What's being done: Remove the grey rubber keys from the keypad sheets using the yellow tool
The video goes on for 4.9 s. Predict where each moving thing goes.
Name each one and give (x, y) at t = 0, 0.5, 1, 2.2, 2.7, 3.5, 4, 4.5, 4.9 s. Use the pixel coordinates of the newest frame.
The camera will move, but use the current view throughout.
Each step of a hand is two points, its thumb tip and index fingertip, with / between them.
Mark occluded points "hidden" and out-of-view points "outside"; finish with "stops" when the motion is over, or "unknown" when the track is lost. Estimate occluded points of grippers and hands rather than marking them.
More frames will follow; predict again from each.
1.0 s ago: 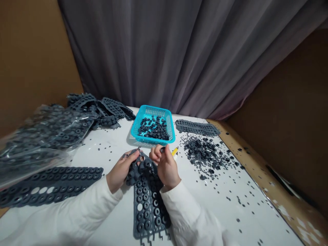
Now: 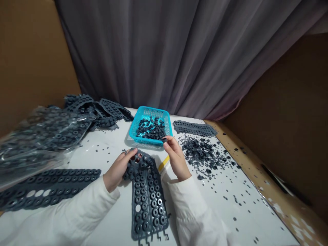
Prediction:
grey rubber keypad sheet: (148, 195) (147, 193) (147, 197) (141, 200) (145, 191) (145, 192) (145, 193) (139, 199) (137, 200)
left hand: (139, 149)/(140, 154) (138, 149)/(141, 154) (143, 154)/(141, 162) (139, 150)/(138, 156) (142, 151)/(140, 160) (145, 155)/(145, 166) (143, 153)/(142, 163) (140, 150)/(139, 154) (137, 151)/(140, 151)
right hand: (165, 142)/(164, 139) (163, 137)/(163, 132) (145, 166)/(150, 167) (143, 154)/(141, 162) (142, 162)/(147, 157) (141, 165)/(148, 166) (141, 161)/(144, 170) (144, 153)/(143, 163) (145, 149)/(143, 159)

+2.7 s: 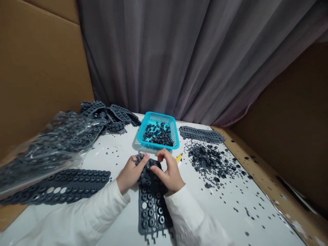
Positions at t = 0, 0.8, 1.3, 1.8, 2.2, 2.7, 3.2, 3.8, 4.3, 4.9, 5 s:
grey rubber keypad sheet: (153, 195) (153, 196) (153, 198) (147, 203) (145, 203) (148, 196) (150, 196) (144, 200) (141, 197) (143, 192) (144, 191)
left hand: (150, 156)/(148, 164) (153, 160)/(153, 170) (151, 158)/(150, 167) (148, 154)/(147, 159) (145, 155)/(148, 156) (150, 156)/(151, 161) (151, 170)/(146, 176) (147, 158)/(145, 163) (143, 154)/(141, 162) (143, 156)/(143, 162) (140, 153)/(142, 159)
right hand: (151, 166)/(155, 162) (149, 169)/(155, 170) (149, 166)/(151, 174) (152, 157)/(150, 167) (153, 153)/(150, 164) (150, 156)/(153, 165) (148, 164)/(155, 172) (150, 156)/(150, 167) (155, 154)/(153, 165) (168, 149)/(159, 161) (166, 150)/(158, 161)

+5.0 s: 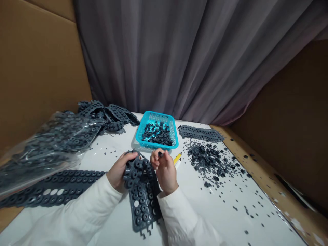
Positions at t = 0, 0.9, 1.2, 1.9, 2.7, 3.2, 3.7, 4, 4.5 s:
left hand: (139, 153)/(140, 159) (145, 154)/(147, 159) (147, 160)/(140, 170) (145, 156)/(145, 163) (137, 150)/(138, 160) (139, 151)/(135, 160) (139, 152)/(138, 160) (144, 161)/(144, 166) (150, 169)/(146, 172)
right hand: (165, 150)/(157, 160) (140, 165)/(147, 163) (144, 164)/(147, 169) (147, 160)/(150, 171) (156, 148)/(156, 162) (166, 147)/(159, 162) (159, 138)/(160, 136) (145, 168)/(148, 168) (146, 171)/(149, 178)

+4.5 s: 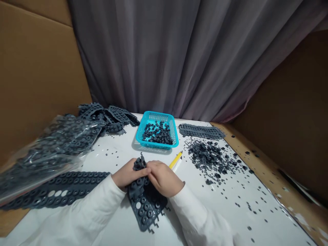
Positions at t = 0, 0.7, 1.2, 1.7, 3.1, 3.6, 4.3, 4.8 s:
grey rubber keypad sheet: (145, 193) (143, 193) (145, 193) (146, 194) (139, 197) (141, 190) stops
left hand: (150, 168)/(146, 171) (144, 156)/(144, 162) (150, 161)/(148, 163) (154, 171)/(150, 178) unknown
right hand: (147, 170)/(149, 177) (151, 157)/(152, 166) (150, 161)/(151, 170) (152, 167)/(157, 177) (147, 156)/(146, 165) (155, 152)/(150, 160) (169, 146)/(160, 153) (146, 163)/(150, 161)

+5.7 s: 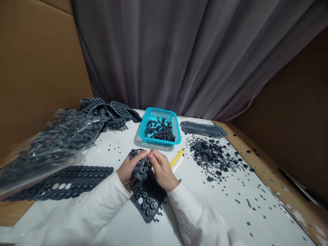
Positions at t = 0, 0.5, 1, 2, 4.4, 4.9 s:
grey rubber keypad sheet: (147, 186) (141, 189) (147, 180) (145, 181) (139, 181) (139, 179)
left hand: (148, 151)/(143, 158) (142, 149)/(141, 153) (139, 143)/(139, 149) (143, 149)/(141, 150) (141, 145)/(142, 155) (137, 147)/(146, 152)
right hand: (150, 155)/(151, 164) (147, 153)/(144, 161) (160, 147)/(155, 157) (167, 135)/(167, 141) (148, 148)/(146, 155) (152, 147)/(149, 154)

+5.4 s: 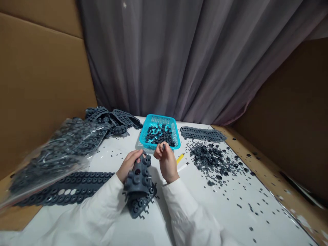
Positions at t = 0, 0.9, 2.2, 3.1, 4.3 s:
grey rubber keypad sheet: (143, 188) (150, 200) (148, 165) (155, 185) (151, 201)
yellow tool: (179, 159) (179, 159) (179, 159) (174, 164) (176, 162)
small grey rubber key: (164, 146) (181, 154) hidden hidden hidden
right hand: (165, 143)/(162, 151) (187, 145)/(180, 164) (196, 149)/(198, 144) (176, 161)/(175, 164) (169, 170)/(167, 168)

